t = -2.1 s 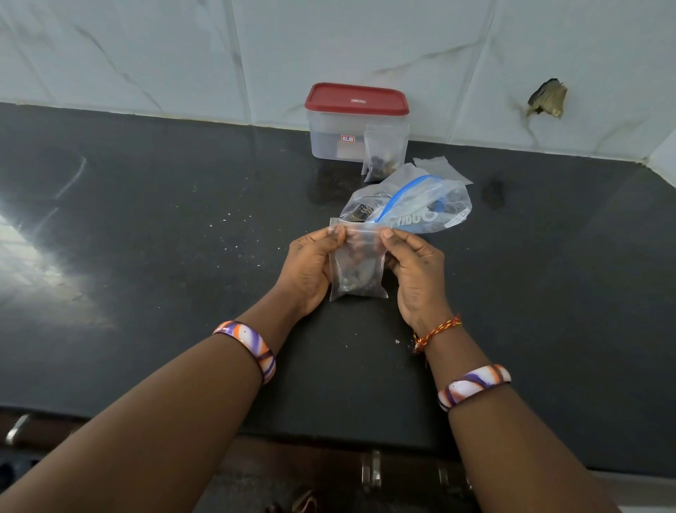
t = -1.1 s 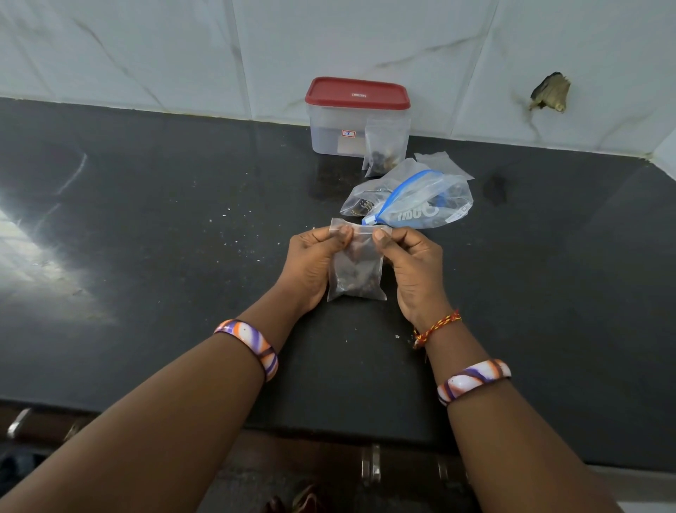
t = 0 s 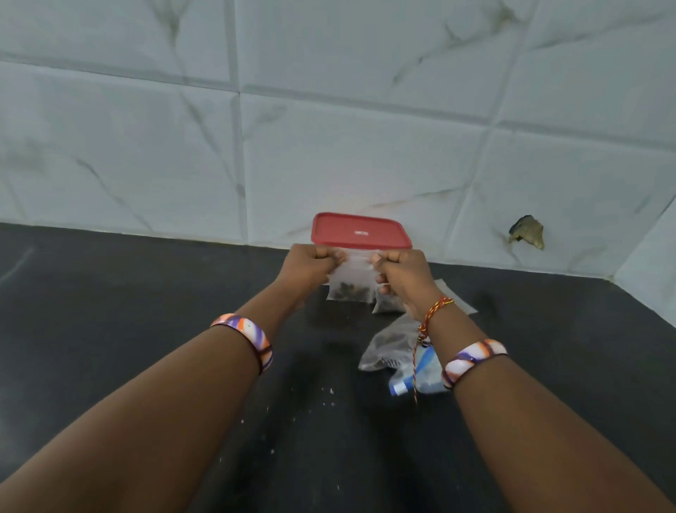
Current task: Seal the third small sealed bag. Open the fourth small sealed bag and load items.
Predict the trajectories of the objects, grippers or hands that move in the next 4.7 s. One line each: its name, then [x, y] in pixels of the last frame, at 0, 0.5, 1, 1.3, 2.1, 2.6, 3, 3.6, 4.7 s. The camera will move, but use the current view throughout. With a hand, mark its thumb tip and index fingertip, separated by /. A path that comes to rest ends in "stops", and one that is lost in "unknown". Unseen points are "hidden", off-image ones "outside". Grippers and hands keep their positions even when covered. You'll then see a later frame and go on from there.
small clear zip pouch: [452, 298] [452, 298] [452, 298] [440, 293] [425, 248] [409, 266] [412, 287] [402, 302] [414, 320]
left hand: [340, 255]/[344, 263] [327, 255]/[329, 260] [358, 248]/[359, 241] [437, 285]/[437, 287] [398, 249]/[402, 256] [407, 277]/[408, 281] [441, 303]/[410, 249] [402, 328]/[420, 292] [436, 348]/[424, 292]
right hand: [373, 259]/[366, 264] [364, 263]/[361, 261] [413, 252]/[411, 251] [441, 309]/[445, 299] [455, 260]/[444, 251] [419, 263]/[412, 275] [443, 272]/[445, 288] [416, 321]/[410, 324] [499, 326]/[482, 320]

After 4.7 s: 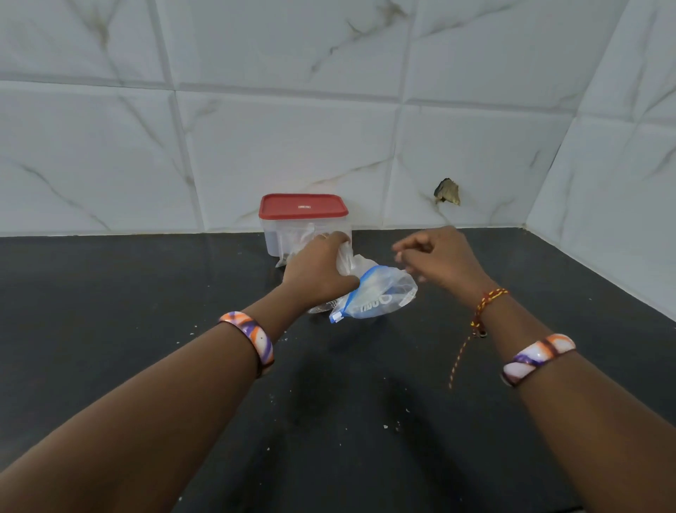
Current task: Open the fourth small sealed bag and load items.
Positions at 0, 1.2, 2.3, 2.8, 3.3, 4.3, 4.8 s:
small clear zip pouch: [342, 261] [311, 278] [376, 227] [413, 236] [382, 259] [368, 276] [392, 295]
large clear bag with blue zipper: [370, 290] [343, 280] [383, 275] [428, 260] [416, 265] stops
small mint-green measuring spoon: hidden hidden hidden hidden [423, 279] [389, 265] [432, 280]
left hand: [360, 279]/[348, 239] [319, 274]/[313, 261] [398, 245]/[385, 225] [414, 250]/[411, 231] [402, 267]/[380, 242] [392, 286]/[366, 256] [403, 267]/[373, 253]
right hand: [402, 253]/[391, 251] [334, 292]/[338, 305] [395, 287]/[394, 294] [424, 269]/[419, 276] [437, 284]/[431, 287] [417, 267]/[410, 263] [443, 286]/[441, 290]

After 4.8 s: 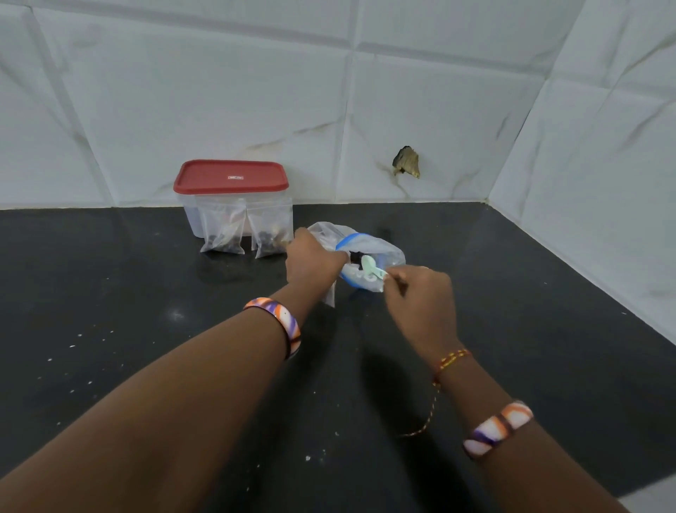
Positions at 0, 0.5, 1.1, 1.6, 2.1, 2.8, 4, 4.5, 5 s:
small clear zip pouch: [331, 288] [383, 181] [363, 234] [373, 275] [353, 268] [361, 249] [402, 211] [368, 225] [344, 268]
large clear bag with blue zipper: [357, 254] [384, 235] [403, 244] [398, 254] [398, 254] [398, 254] [411, 247] [395, 249] [381, 255]
small mint-green measuring spoon: [376, 271] [388, 264] [401, 257] [430, 280] [393, 261] [456, 275] [412, 259] stops
left hand: [346, 253]/[313, 235] [397, 203]/[379, 179] [400, 237]/[365, 204] [401, 294]/[382, 255] [381, 294]/[351, 248] [419, 270]/[378, 244] [420, 221]/[401, 196] [398, 234]/[370, 204] [368, 280]/[350, 240]
right hand: [388, 278]/[386, 282] [390, 246]/[388, 250] [407, 265]/[405, 262] [446, 291]/[442, 290] [419, 269]/[410, 267] [477, 284]/[472, 282] [421, 256]/[414, 261] [429, 269]/[426, 267] [434, 272]/[428, 269]

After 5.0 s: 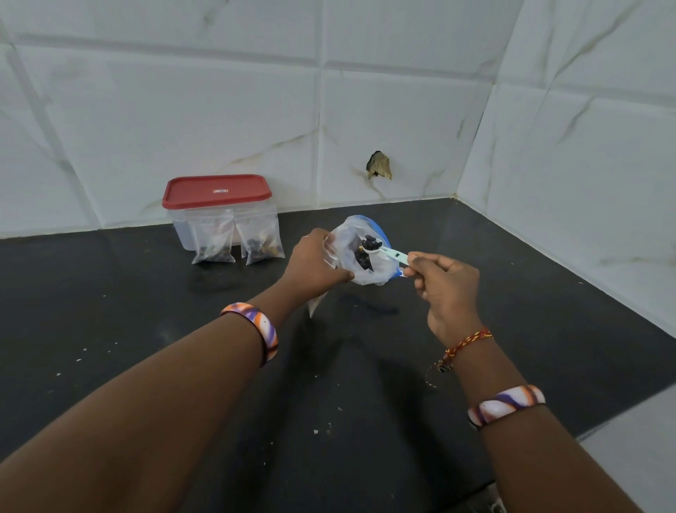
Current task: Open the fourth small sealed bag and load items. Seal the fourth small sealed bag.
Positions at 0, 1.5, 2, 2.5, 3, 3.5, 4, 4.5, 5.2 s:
small clear zip pouch: [331, 264] [391, 184] [380, 211] [377, 237] [364, 324] [363, 316] [346, 312] [329, 313] [329, 323]
large clear bag with blue zipper: [363, 250] [389, 236] [389, 262] [402, 273] [386, 265] stops
small mint-green measuring spoon: [389, 253] hidden hidden [431, 284] [433, 298] [386, 280] [419, 287] [401, 278] [400, 280]
left hand: [354, 273]/[334, 239] [410, 211]/[396, 201] [408, 221]/[381, 203] [404, 253]/[385, 225] [399, 319]/[393, 283] [398, 306]/[380, 274] [364, 293]/[353, 260] [320, 293]/[321, 287] [322, 301]/[325, 295]
right hand: [411, 259]/[406, 257] [395, 260]/[392, 263] [421, 262]/[415, 260] [446, 292]/[443, 290] [455, 308]/[450, 306] [417, 283]/[408, 282] [434, 300]/[433, 300] [398, 281]/[401, 291] [331, 298]/[330, 299]

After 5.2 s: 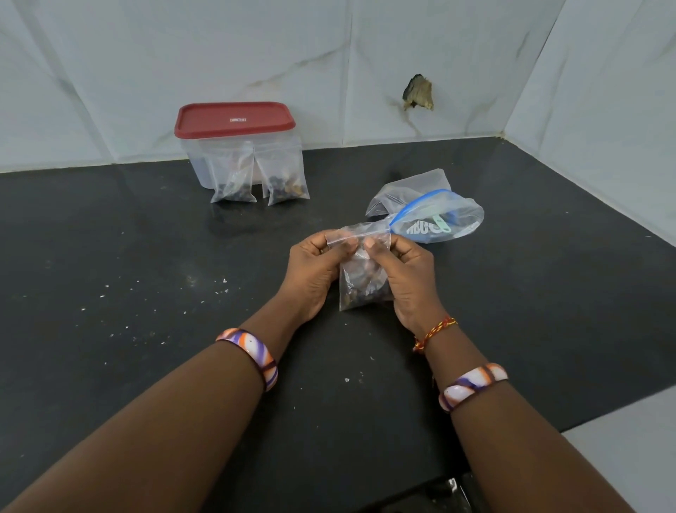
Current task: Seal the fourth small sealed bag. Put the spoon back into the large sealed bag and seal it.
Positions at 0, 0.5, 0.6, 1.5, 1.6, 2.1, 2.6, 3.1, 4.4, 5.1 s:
small clear zip pouch: [363, 269] [359, 274] [360, 268] [284, 224] [262, 211] [236, 188] [233, 185] [227, 183] stops
large clear bag with blue zipper: [425, 208] [425, 208] [425, 208] [425, 208] [425, 208] [425, 208] [425, 208] [425, 208] [351, 148] [388, 132]
small mint-green measuring spoon: [440, 223] [440, 223] [440, 223] [440, 223] [440, 223] [440, 223] [440, 223] hidden [412, 159] hidden
left hand: [354, 245]/[358, 238] [351, 246]/[359, 242] [347, 242]/[359, 242] [265, 193]/[263, 198] [239, 179]/[244, 186] [213, 164]/[215, 166] [186, 144]/[190, 152] [393, 199]/[377, 172] [333, 130]/[332, 135] [371, 96]/[379, 96]
right hand: [365, 242]/[364, 243] [367, 241]/[365, 244] [375, 239]/[368, 240] [299, 192]/[286, 200] [280, 180]/[271, 189] [245, 164]/[244, 166] [254, 157]/[259, 153] [428, 142]/[429, 185] [423, 161]/[420, 164] [413, 113]/[403, 124]

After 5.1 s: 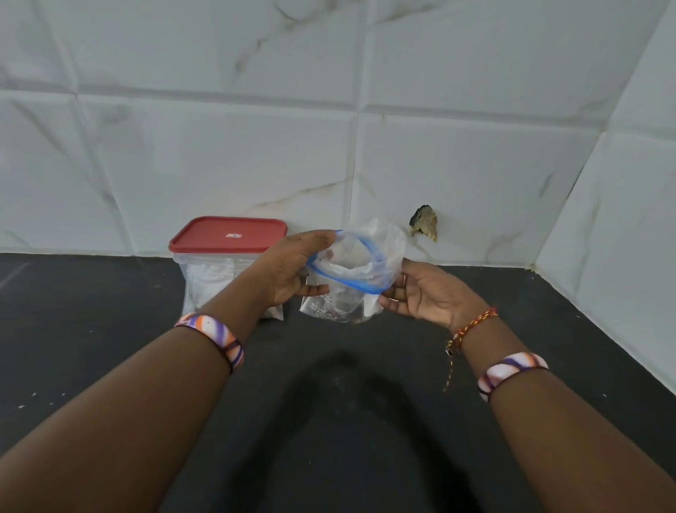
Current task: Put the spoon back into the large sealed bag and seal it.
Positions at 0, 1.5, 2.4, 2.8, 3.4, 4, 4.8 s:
large clear bag with blue zipper: [354, 273] [375, 312] [360, 320] [376, 350] [382, 328] [394, 262] [340, 341]
left hand: [334, 238]/[341, 239] [332, 244]/[343, 224] [330, 249]/[309, 241] [392, 234]/[370, 224] [365, 243]/[350, 236] [398, 184]/[371, 186] [348, 246]/[348, 217]
right hand: [377, 260]/[372, 266] [413, 323]/[410, 297] [407, 328]/[404, 303] [370, 283]/[368, 274] [412, 268]/[408, 248] [398, 323]/[390, 324] [438, 218]/[439, 209]

